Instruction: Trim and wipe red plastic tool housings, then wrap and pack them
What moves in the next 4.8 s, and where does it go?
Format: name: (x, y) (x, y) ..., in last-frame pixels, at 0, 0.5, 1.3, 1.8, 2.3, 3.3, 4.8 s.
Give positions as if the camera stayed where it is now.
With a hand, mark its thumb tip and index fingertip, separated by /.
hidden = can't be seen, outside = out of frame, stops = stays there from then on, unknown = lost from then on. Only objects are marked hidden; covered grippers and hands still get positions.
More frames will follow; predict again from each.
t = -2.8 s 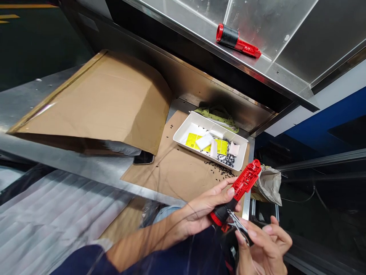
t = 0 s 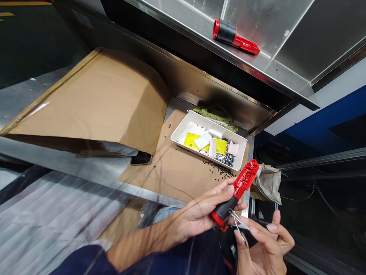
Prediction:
red plastic housing with black grip: (236, 193) (235, 193) (188, 178) (170, 164) (175, 153) hidden (217, 170)
small metal clippers: (240, 224) (239, 224) (213, 189) (209, 185) stops
white sponge pad: (202, 141) (202, 141) (202, 141) (202, 141) (206, 128) (216, 163) (226, 166)
left hand: (236, 188)/(242, 181) (237, 188)/(242, 182) (191, 178)/(192, 170) (167, 164)/(169, 159) (176, 152)/(180, 152) unknown
right hand: (236, 226)/(245, 234) (237, 226)/(246, 236) (214, 191)/(212, 185) (217, 141)/(215, 142) (205, 135)/(205, 124) (224, 161)/(223, 143) (235, 164)/(236, 145)

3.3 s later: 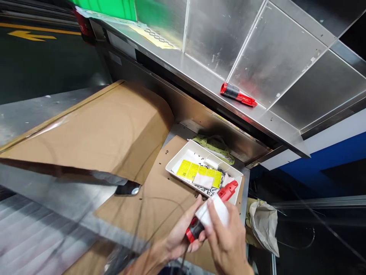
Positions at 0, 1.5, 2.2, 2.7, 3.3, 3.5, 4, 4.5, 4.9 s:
red plastic housing with black grip: hidden (213, 219) (225, 219) (224, 218) (222, 218) (216, 219) (217, 214) (215, 215) outside
white sponge pad: (213, 212) (223, 216) (252, 199) (253, 198) (249, 203) (244, 215) (245, 206) (238, 216) (240, 264)
right hand: (222, 210)/(222, 189) (233, 214)/(236, 192) (244, 211)/(248, 190) (240, 214)/(244, 193) (244, 214)/(250, 194) (241, 218)/(250, 200) (236, 217)/(242, 198) (230, 219)/(237, 200) (233, 269)/(240, 245)

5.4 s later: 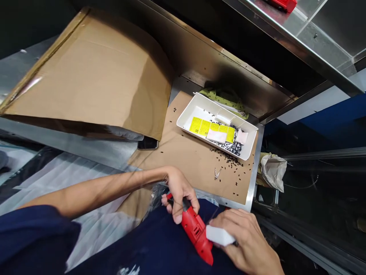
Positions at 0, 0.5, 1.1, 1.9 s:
white sponge pad: (220, 235) (218, 244) (217, 238) (216, 234)
left hand: (183, 224)/(184, 225) (180, 240)/(187, 222) (186, 239)/(188, 223) (184, 241)/(190, 225)
right hand: (223, 235)/(208, 228) (219, 233)/(209, 239) (219, 232)/(211, 239) (224, 235)/(212, 241)

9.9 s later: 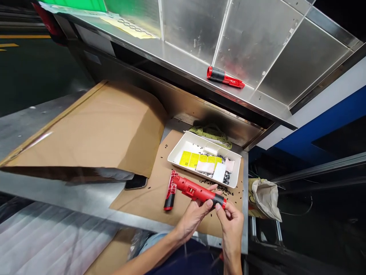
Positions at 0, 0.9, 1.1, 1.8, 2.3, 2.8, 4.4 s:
red plastic housing with black grip: (199, 192) (194, 183) (196, 183) (205, 181) (208, 163) (216, 194) (220, 207)
small metal clippers: (208, 207) (208, 207) (208, 207) (208, 207) (217, 211) (234, 218) (229, 239)
left hand: (212, 200)/(214, 184) (208, 186)/(209, 180) (203, 182)/(207, 180) (212, 182)/(217, 183) (212, 175)/(211, 164) (214, 189)/(220, 189) (220, 202)/(225, 198)
right hand: (216, 204)/(213, 207) (220, 199)/(219, 203) (227, 199)/(224, 209) (214, 205)/(217, 197) (207, 206)/(208, 202) (234, 227)/(244, 222) (228, 249)/(239, 251)

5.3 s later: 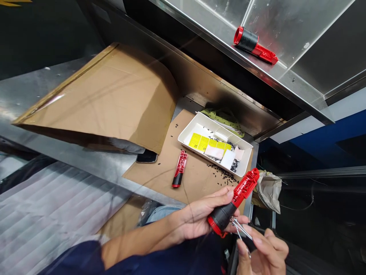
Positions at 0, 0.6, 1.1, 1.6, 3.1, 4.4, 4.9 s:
red plastic housing with black grip: (234, 202) (234, 201) (234, 201) (234, 200) (232, 194) (207, 170) (210, 179)
small metal clippers: (241, 231) (237, 228) (238, 228) hidden (273, 230) (213, 193) (213, 193)
white sponge pad: (228, 159) (228, 159) (228, 159) (228, 159) (228, 159) (238, 163) (222, 177)
left hand: (236, 193)/(235, 193) (236, 193)/(233, 195) (236, 192)/(233, 195) (236, 192)/(237, 191) (235, 185)/(234, 191) (206, 164)/(212, 176) (211, 167)/(212, 189)

